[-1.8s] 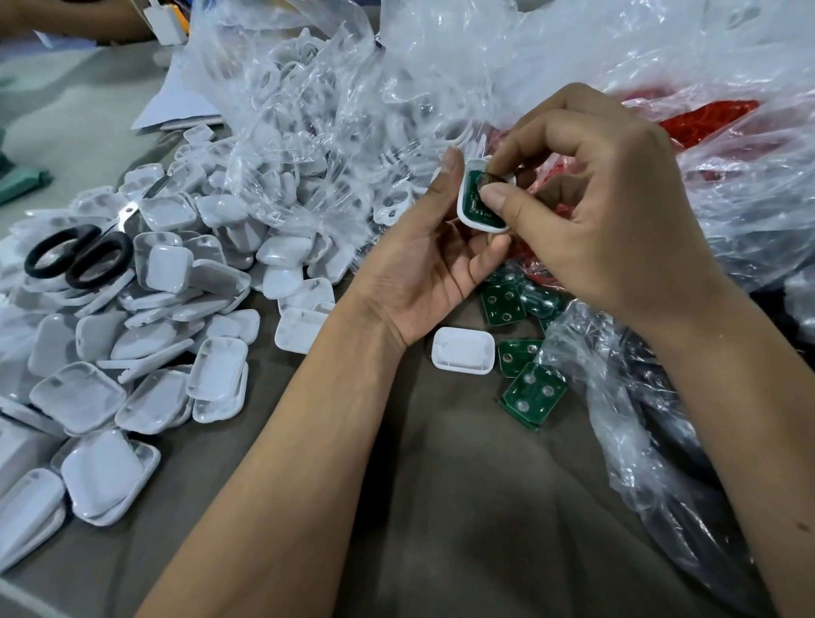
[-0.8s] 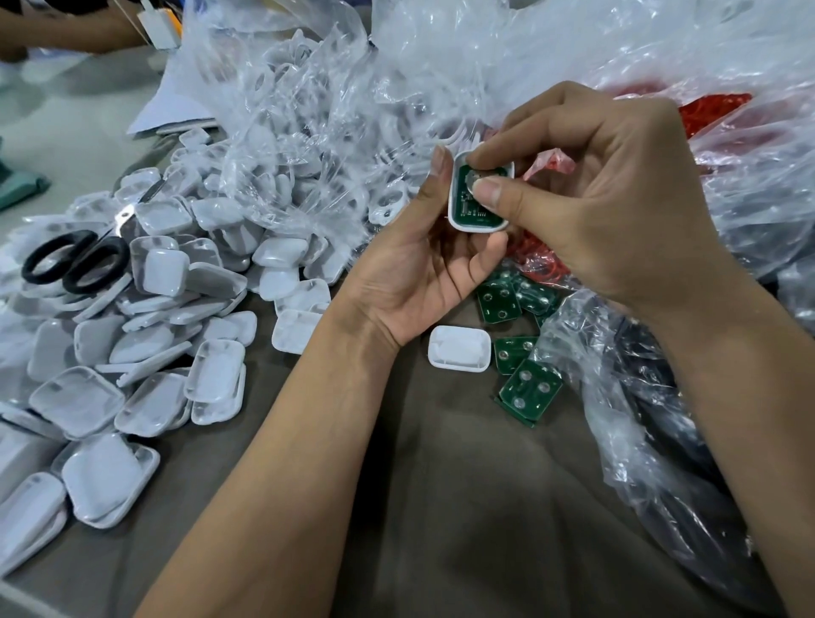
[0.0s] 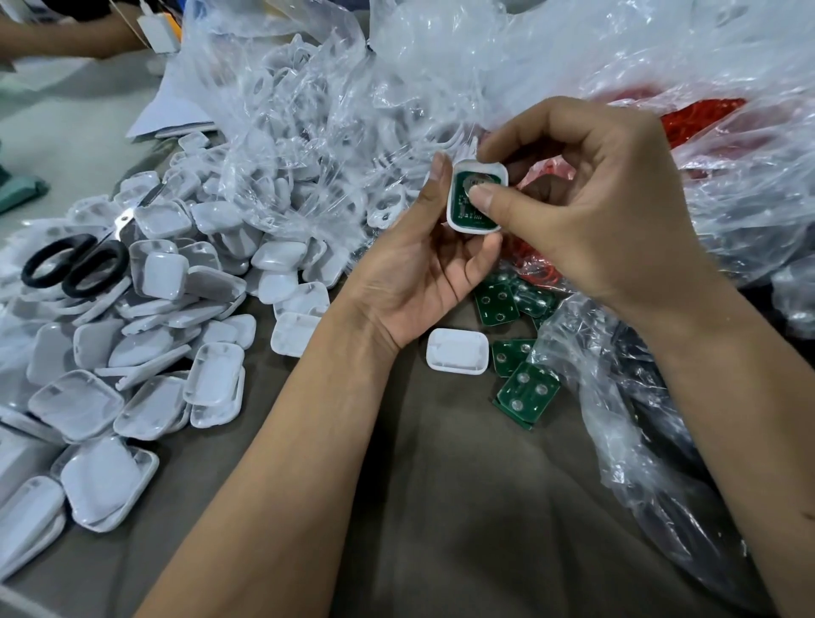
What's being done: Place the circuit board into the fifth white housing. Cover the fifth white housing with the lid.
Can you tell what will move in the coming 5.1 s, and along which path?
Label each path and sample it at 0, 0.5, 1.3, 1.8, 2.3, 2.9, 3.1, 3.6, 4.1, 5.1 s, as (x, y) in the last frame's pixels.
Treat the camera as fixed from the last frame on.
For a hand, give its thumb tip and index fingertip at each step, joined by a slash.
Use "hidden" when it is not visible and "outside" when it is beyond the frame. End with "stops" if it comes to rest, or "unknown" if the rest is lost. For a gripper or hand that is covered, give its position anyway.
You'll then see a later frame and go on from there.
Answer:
white housing with black button: (476, 198) (473, 196) (469, 190) (466, 189) (412, 158) (386, 151) (383, 150) (385, 150) (415, 152) (440, 160)
green circuit board: (475, 201) (471, 197) (468, 186) (464, 184) (411, 154) (386, 146) (383, 144) (385, 144) (420, 152) (445, 159)
white plastic lid: (456, 350) (456, 350) (456, 350) (456, 350) (456, 350) (487, 208) (493, 190) (491, 199) (517, 137) (564, 135)
left hand: (442, 164)/(497, 183) (441, 163)/(496, 182) (438, 160)/(493, 174) (431, 158)/(489, 172) (384, 147)/(433, 138) (360, 139)/(408, 127) (355, 140)/(404, 126) (356, 140)/(402, 127) (413, 163)/(423, 133) (456, 186)/(451, 136)
right hand: (480, 192)/(490, 169) (487, 177)/(480, 173) (492, 162)/(472, 164) (496, 160)/(478, 168) (452, 230)/(472, 244) (470, 220)/(484, 206) (474, 214)/(517, 215) (495, 207)/(541, 225) (482, 167)/(522, 207) (556, 146)/(531, 113)

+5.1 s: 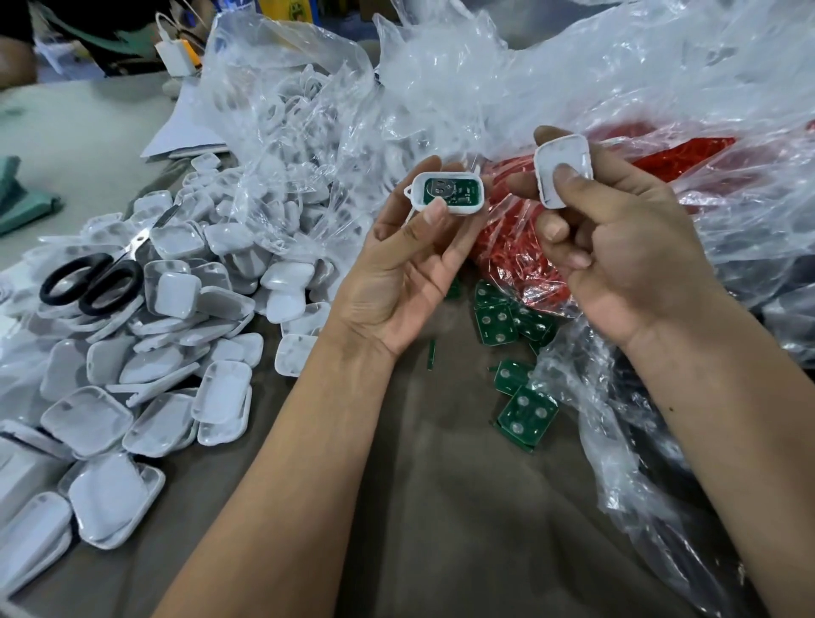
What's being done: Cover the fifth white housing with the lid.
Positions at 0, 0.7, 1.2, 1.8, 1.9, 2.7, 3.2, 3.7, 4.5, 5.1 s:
white housing with black button: (446, 192) (463, 204) (491, 209) (480, 217) (479, 217) (476, 228) (480, 229) (482, 227) (488, 229) (495, 232)
green circuit board: (451, 191) (467, 203) (493, 208) (486, 216) (484, 215) (472, 224) hidden hidden hidden hidden
white plastic lid: (563, 169) (533, 174) (470, 236) (456, 239) (456, 239) (497, 201) (491, 206) (488, 211) (493, 216) (501, 218)
left hand: (461, 218)/(456, 169) (484, 237)/(460, 191) (507, 244)/(470, 207) (479, 237)/(455, 202) (477, 241)/(454, 204) (503, 247)/(465, 210) (503, 249)/(469, 213) (508, 250)/(470, 214) (518, 251)/(481, 212) (511, 247)/(484, 216)
right hand: (555, 179)/(531, 148) (549, 176)/(541, 154) (520, 188)/(523, 180) (452, 242)/(464, 198) (450, 244)/(460, 198) (505, 184)/(516, 182) (500, 188)/(511, 190) (495, 192)/(502, 187) (494, 206)/(508, 206) (499, 215)/(508, 199)

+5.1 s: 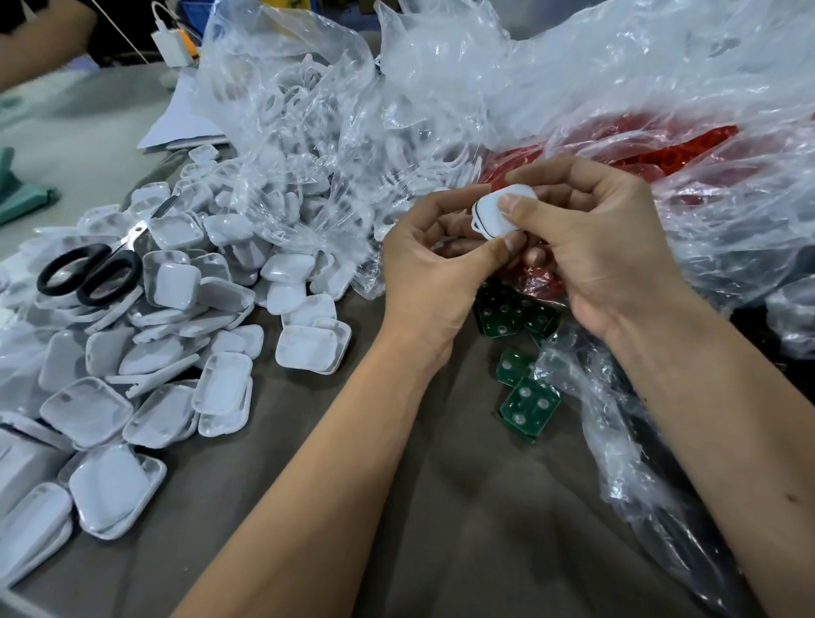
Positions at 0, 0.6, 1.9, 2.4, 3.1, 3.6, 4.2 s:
white housing with black button: (497, 223) (504, 228) (500, 221) (487, 227) (486, 226) (481, 229) (482, 216)
white plastic lid: (503, 209) (503, 219) (501, 212) (486, 221) (486, 219) (479, 222) hidden
left hand: (513, 238)/(486, 207) (482, 222)/(485, 217) (503, 235)/(488, 211) (489, 235)/(490, 224) (489, 242)/(489, 225) (480, 245)/(481, 230) (463, 211)/(465, 220)
right hand: (501, 205)/(510, 189) (511, 189)/(509, 188) (511, 184)/(515, 192) (503, 209)/(504, 211) (497, 217)/(504, 211) (492, 218)/(494, 217) (502, 199)/(482, 229)

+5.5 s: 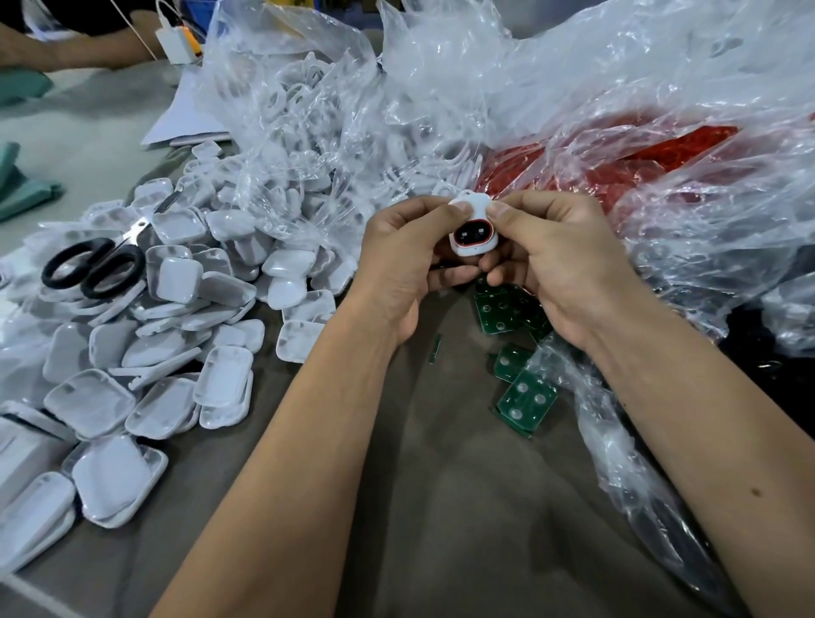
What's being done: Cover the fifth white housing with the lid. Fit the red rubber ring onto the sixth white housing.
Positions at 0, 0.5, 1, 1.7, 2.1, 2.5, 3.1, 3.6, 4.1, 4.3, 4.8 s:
white housing with black button: (472, 226) (485, 221) (520, 36) hidden hidden hidden hidden hidden hidden hidden hidden
white plastic lid: (298, 342) (298, 342) (298, 342) (298, 342) (298, 342) (298, 342) (298, 342) (360, 302) (420, 263) (436, 315) (439, 315)
left hand: (467, 211)/(467, 216) (464, 194)/(477, 216) (448, 188)/(468, 208) (466, 165)/(480, 191) (464, 180)/(471, 199) (444, 185)/(454, 198) (444, 185)/(455, 199) (329, 150)/(342, 164) (376, 163)/(384, 185) (393, 148)/(404, 144) (395, 210)/(380, 196)
right hand: (489, 210)/(476, 226) (495, 203)/(490, 219) (531, 40)/(512, 35) outside (474, 145)/(480, 160) (512, 332)/(482, 277) (457, 324)/(474, 298) (284, 363)/(335, 324) (385, 298)/(438, 271) (415, 325)/(463, 290) (427, 270)/(448, 270)

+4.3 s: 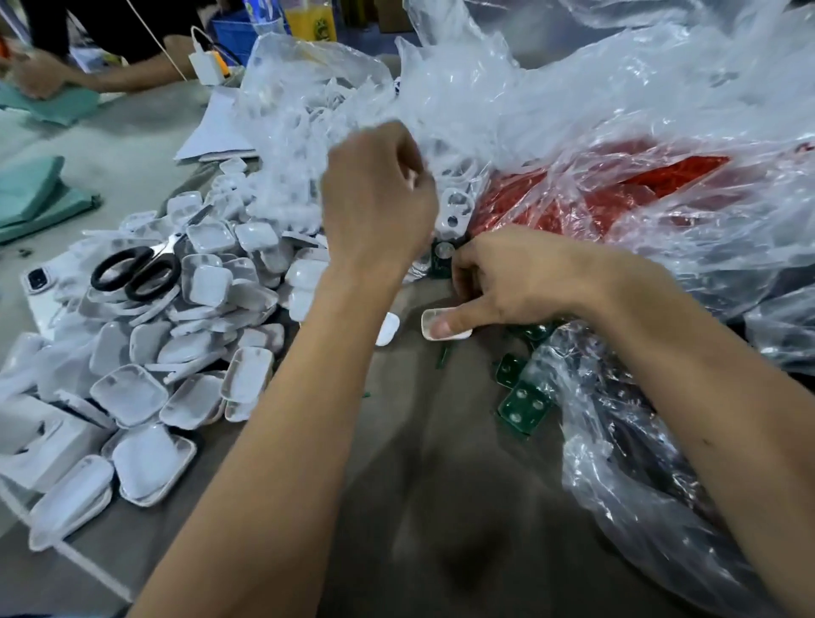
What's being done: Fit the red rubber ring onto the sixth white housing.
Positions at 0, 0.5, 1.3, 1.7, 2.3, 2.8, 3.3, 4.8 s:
white housing with oval opening: hidden hidden hidden hidden hidden (635, 212) (615, 209) (457, 236)
left hand: (409, 171)/(419, 168) (408, 225)/(395, 212) (376, 190)/(396, 168) (395, 210)/(414, 208) (378, 62)/(397, 81) (687, 246)/(642, 208) (616, 151)/(606, 205) (457, 239)/(470, 217)
right hand: (425, 332)/(470, 301) (437, 282)/(457, 282) (595, 205)/(591, 194) (611, 137)/(625, 153) (685, 139)/(640, 158) (711, 428)/(721, 369) (746, 334)/(747, 338) (504, 239)/(514, 205)

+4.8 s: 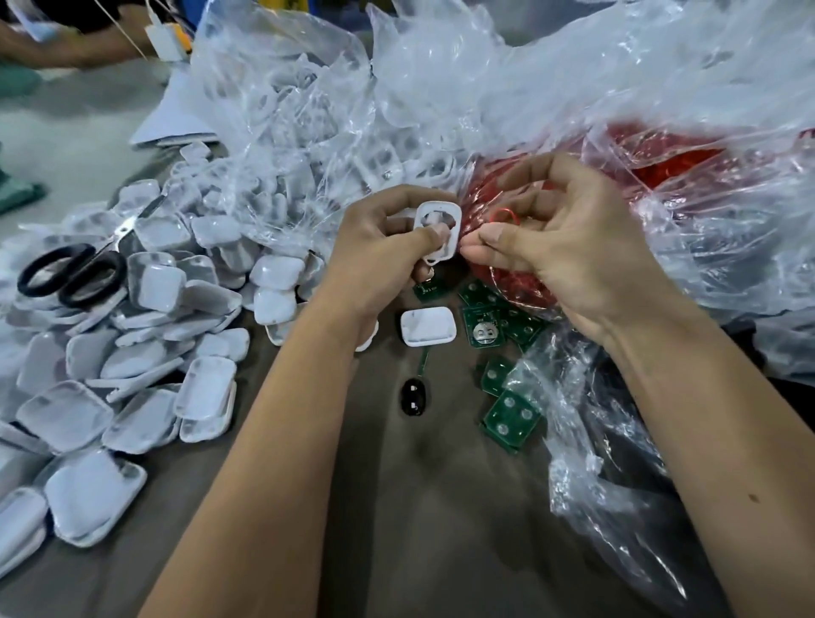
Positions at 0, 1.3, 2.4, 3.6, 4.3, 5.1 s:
white housing with oval opening: (437, 229) (417, 212) (441, 229) (480, 215) (479, 211) (482, 223)
red rubber ring: (502, 217) (457, 197) (498, 200) (489, 216) (490, 209) (490, 219)
left hand: (437, 233)/(451, 209) (444, 227)/(450, 197) (456, 211)/(456, 211) (473, 228)/(475, 229) (479, 221)/(479, 238) (463, 214)/(473, 241)
right hand: (487, 233)/(499, 195) (468, 206)/(476, 183) (500, 206)/(491, 191) (500, 199)/(492, 193) (502, 205)/(493, 197) (508, 205)/(495, 197)

